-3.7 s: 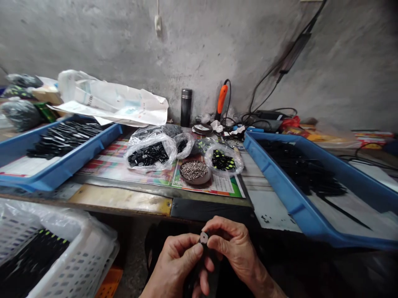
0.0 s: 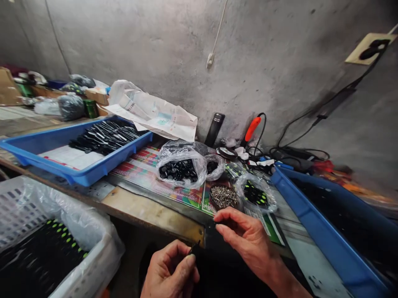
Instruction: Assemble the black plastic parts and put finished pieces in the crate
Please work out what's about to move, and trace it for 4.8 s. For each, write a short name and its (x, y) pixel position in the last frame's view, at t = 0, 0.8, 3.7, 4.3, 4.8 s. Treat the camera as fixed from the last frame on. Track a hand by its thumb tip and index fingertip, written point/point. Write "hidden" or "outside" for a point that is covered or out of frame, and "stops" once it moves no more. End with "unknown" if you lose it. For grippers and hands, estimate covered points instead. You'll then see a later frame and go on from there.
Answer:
black plastic strip assembly: (193, 252) (240, 297) (220, 259) (230, 266) (237, 276)
small metal rivet: hidden hidden hidden (237, 265) (242, 278)
left hand: (199, 252)/(193, 265) outside (230, 261)/(216, 273) (238, 269)/(222, 279) (252, 285)/(231, 289)
right hand: (218, 224)/(215, 224) (253, 269)/(252, 281) (232, 216)/(234, 214) (242, 266)/(242, 274) (250, 279)/(251, 295)

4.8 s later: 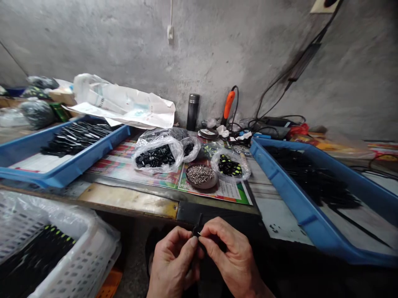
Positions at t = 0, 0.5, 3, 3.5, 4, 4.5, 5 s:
black plastic strip assembly: (195, 233) (197, 232) hidden hidden (200, 223) (209, 233) (207, 234)
small black and green plastic cap: hidden hidden hidden (235, 171) (234, 190) (213, 235) (209, 237)
right hand: (205, 234)/(204, 244) (196, 232)/(204, 232) (242, 177)/(238, 181) (236, 169)/(240, 174) (235, 189)/(234, 193) (215, 237)/(215, 243) (212, 240)/(213, 243)

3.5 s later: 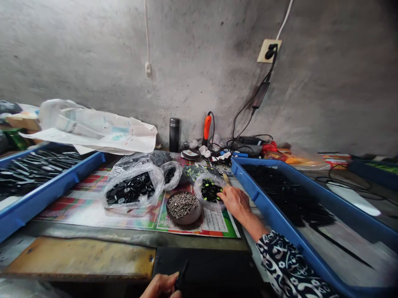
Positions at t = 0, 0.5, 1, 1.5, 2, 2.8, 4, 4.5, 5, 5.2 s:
black plastic strip assembly: hidden (179, 284) outside outside outside outside outside outside outside outside
small black and green plastic cap: (218, 195) (217, 224) outside outside outside hidden outside outside outside outside
right hand: (219, 193)/(224, 198) (217, 223)/(218, 226) outside outside outside (198, 289)/outside outside (176, 297)/(183, 248) outside/(175, 253) (174, 294)/(179, 252)

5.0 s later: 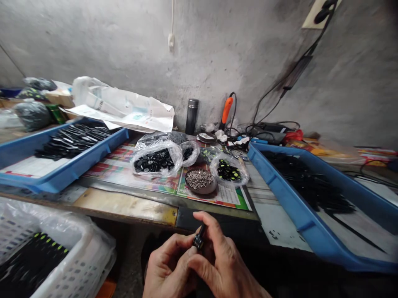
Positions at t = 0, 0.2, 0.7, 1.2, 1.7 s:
small black and green plastic cap: (198, 243) (198, 241) (196, 240) (195, 238) (194, 235)
right hand: (196, 235)/(199, 208) (199, 233)/(202, 208) (199, 242)/(202, 250) (199, 243)/(200, 246) (196, 238)/(198, 245)

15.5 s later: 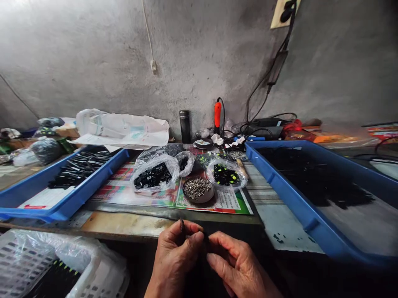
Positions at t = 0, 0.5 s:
long flat black plastic strip: (211, 250) (210, 261)
left hand: (205, 231)/(199, 234) (204, 241)/(200, 243)
right hand: (204, 254)/(208, 263) (203, 263)/(208, 275)

